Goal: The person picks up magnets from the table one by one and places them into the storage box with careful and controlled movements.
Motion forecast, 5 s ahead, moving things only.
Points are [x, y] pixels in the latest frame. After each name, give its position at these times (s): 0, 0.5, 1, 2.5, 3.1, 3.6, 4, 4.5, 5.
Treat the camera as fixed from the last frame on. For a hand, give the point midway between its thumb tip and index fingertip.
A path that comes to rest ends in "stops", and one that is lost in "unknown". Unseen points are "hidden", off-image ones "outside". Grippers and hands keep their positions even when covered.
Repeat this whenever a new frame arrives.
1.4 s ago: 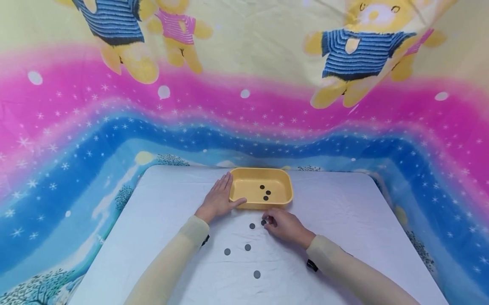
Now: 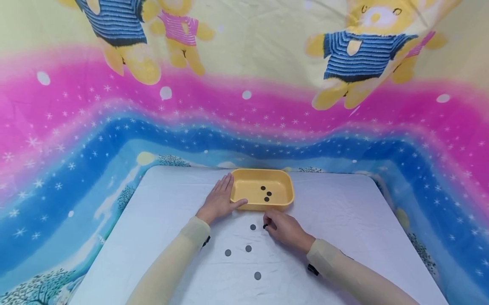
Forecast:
small dark round magnet: [265, 226] [265, 227] [264, 219] [261, 190] stops
right hand: [267, 228] [268, 229] [267, 221] [265, 191] [263, 192] [263, 194] [263, 193] [262, 193] [262, 189]

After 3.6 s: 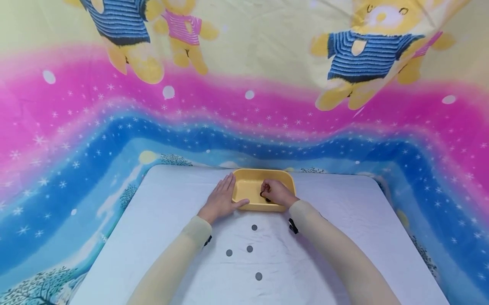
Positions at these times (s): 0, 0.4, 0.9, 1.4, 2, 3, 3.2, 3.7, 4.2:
left hand: [243, 188] [243, 188] [243, 188] [244, 188] [243, 188] [243, 188] [244, 188] [238, 188] [233, 211]
right hand: [265, 194] [265, 194] [264, 194] [264, 189] [281, 181] [288, 189] stops

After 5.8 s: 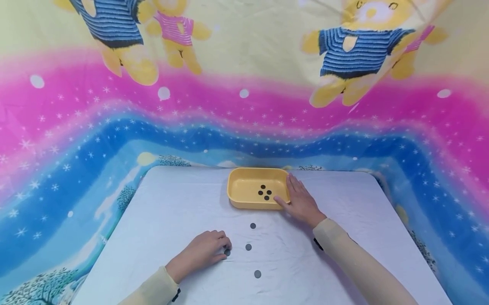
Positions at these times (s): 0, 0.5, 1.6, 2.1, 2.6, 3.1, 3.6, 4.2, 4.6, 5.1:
small dark round magnet: [228, 252] [227, 253] [234, 242] [245, 215] [251, 195] [253, 189] stops
left hand: [231, 256] [230, 256] [237, 244] [249, 215] [253, 197] [256, 189] stops

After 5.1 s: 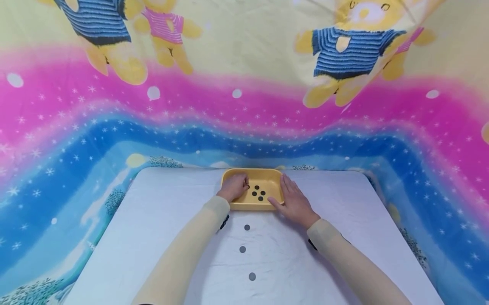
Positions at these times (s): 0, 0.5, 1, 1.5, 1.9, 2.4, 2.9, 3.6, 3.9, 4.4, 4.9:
left hand: [250, 187] [250, 186] [247, 193] [244, 206] [243, 219] [242, 237] [246, 248] [245, 251] stops

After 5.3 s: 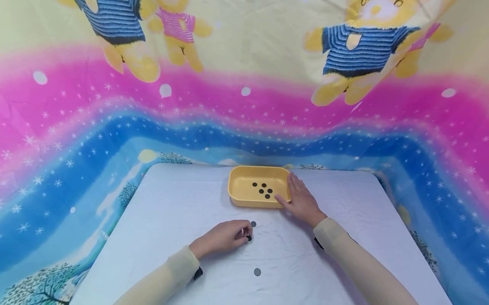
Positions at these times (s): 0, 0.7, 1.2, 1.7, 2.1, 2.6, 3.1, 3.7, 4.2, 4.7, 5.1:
small dark round magnet: [249, 238] [247, 206] [249, 194] [249, 188] [250, 186] [252, 186] [253, 187] [252, 190] stops
left hand: [252, 239] [249, 207] [252, 195] [252, 189] [253, 187] [254, 187] [255, 187] stops

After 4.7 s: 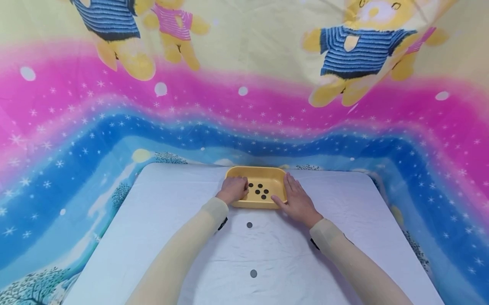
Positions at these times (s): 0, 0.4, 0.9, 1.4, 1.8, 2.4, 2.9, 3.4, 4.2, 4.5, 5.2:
left hand: [249, 191] [249, 190] [249, 188] [245, 188] [241, 192] [243, 204] [248, 217] [252, 223] [252, 227] stops

